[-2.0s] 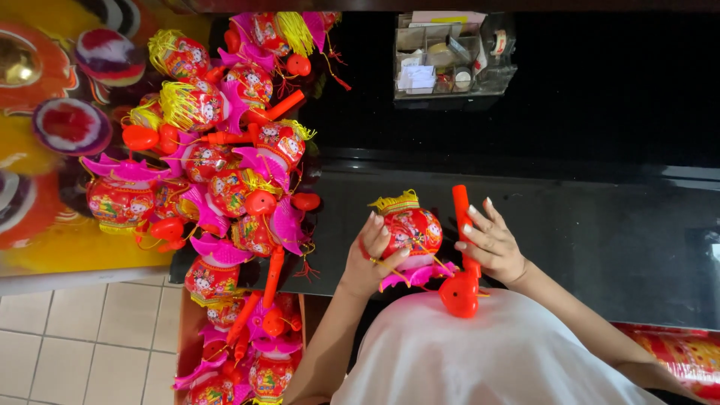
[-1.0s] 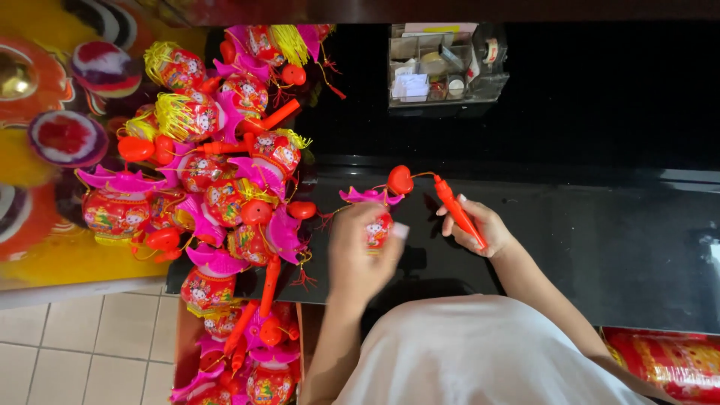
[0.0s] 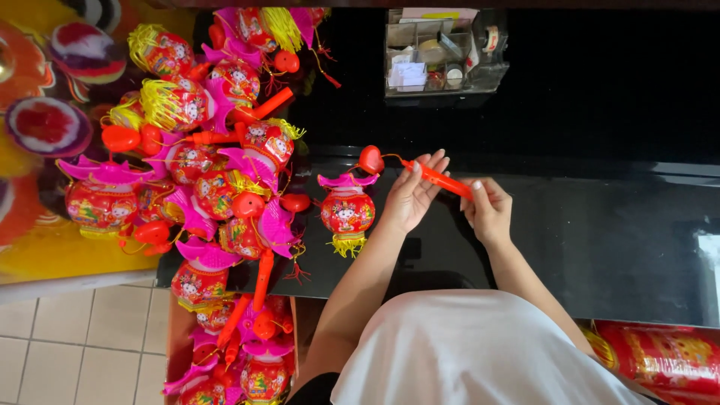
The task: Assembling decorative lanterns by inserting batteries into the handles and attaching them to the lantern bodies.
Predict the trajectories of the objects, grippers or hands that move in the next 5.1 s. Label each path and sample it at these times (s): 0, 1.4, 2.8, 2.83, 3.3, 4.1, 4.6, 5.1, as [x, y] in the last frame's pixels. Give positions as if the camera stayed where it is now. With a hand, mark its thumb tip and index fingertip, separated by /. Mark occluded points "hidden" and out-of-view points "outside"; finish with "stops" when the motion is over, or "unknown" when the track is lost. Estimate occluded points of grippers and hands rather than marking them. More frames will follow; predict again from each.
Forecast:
red tube lantern handle: [443, 182] [432, 199] [444, 197] [443, 195] [423, 188] [441, 157] [427, 202] [427, 202]
left hand: [419, 163]/[429, 155] [397, 154]/[410, 153] [405, 159]/[411, 155] [405, 159]/[409, 155] [392, 147]/[398, 145] [402, 178]/[404, 168] stops
right hand: [477, 180]/[462, 182] [436, 209]/[434, 194] [438, 202]/[444, 191] [437, 201]/[441, 187] [416, 207]/[414, 175] [429, 157]/[429, 151] [425, 213]/[429, 208] [424, 210]/[431, 205]

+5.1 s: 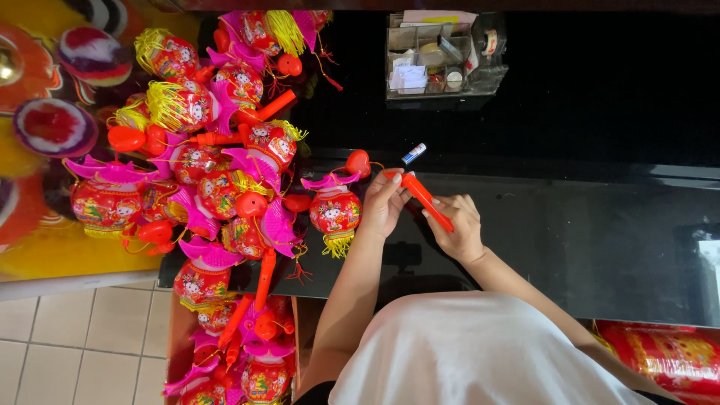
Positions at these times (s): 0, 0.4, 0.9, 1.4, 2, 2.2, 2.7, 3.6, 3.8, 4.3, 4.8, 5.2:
left hand: [399, 177]/[401, 170] [400, 180]/[401, 170] [400, 179]/[395, 175] [401, 179]/[395, 170] [403, 179]/[398, 156] [401, 177]/[394, 153] [402, 179]/[397, 157] [406, 179]/[403, 158] [407, 180]/[403, 161] stops
right hand: [424, 210]/[432, 205] [428, 212]/[438, 203] [426, 214]/[433, 207] [425, 217]/[434, 202] [430, 210]/[435, 196] [427, 210]/[435, 196] [427, 213]/[435, 202] [435, 201]/[442, 195] [434, 203]/[443, 195] [429, 208]/[437, 203] stops

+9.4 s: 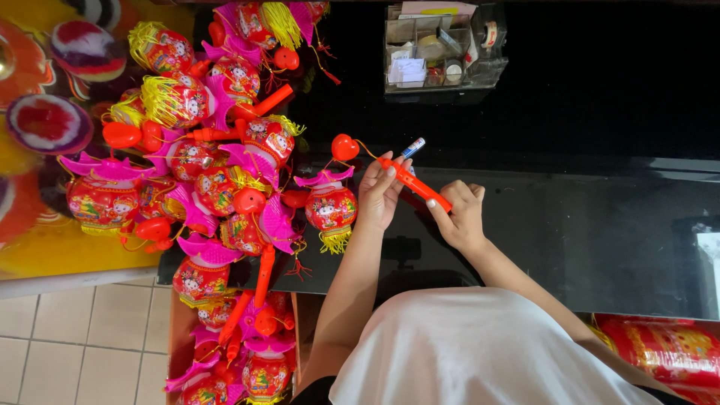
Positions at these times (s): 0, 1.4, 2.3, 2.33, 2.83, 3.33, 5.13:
red lantern with pink roof: [331, 206] [331, 206] [351, 287] [347, 294] [231, 384] [231, 373] [231, 373]
red tube lantern handle: [423, 189] [424, 184] [411, 248] [396, 251] [233, 354] [210, 326] hidden
left hand: [394, 169]/[391, 152] [406, 173]/[400, 157] [359, 334]/[273, 284] [360, 341]/[279, 286] [232, 383]/[210, 399] [270, 288]/[228, 293] unknown
right hand: [428, 202]/[438, 205] [445, 190]/[441, 201] [431, 240]/[407, 243] [414, 244]/[375, 249] [246, 359]/[254, 351] [325, 339]/[312, 339] [524, 251]/[490, 205]

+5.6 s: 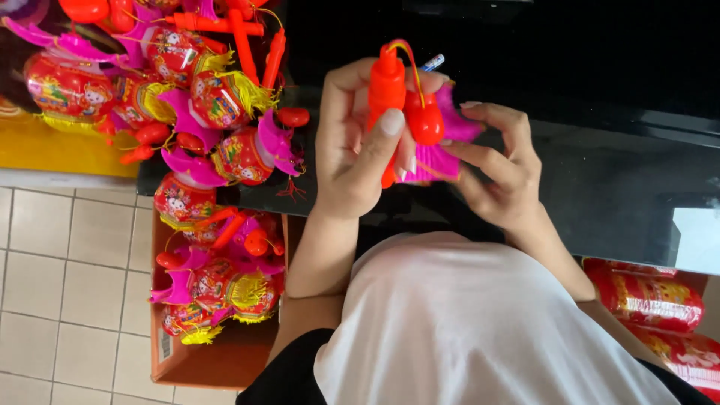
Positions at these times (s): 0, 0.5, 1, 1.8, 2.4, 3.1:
red lantern with pink roof and handle: [433, 141] [436, 120] [431, 146] [396, 121] [436, 156] [384, 110]
left hand: [392, 119]/[391, 79] [403, 88]/[407, 57] [374, 92]/[382, 67] [412, 161]/[411, 110] [381, 183]/[433, 121] [371, 129]/[370, 94]
right hand: [447, 165]/[449, 146] [437, 161]/[438, 152] [532, 148]/[510, 167] [519, 149]/[522, 127] [494, 98]/[476, 91] [452, 120]/[437, 110]

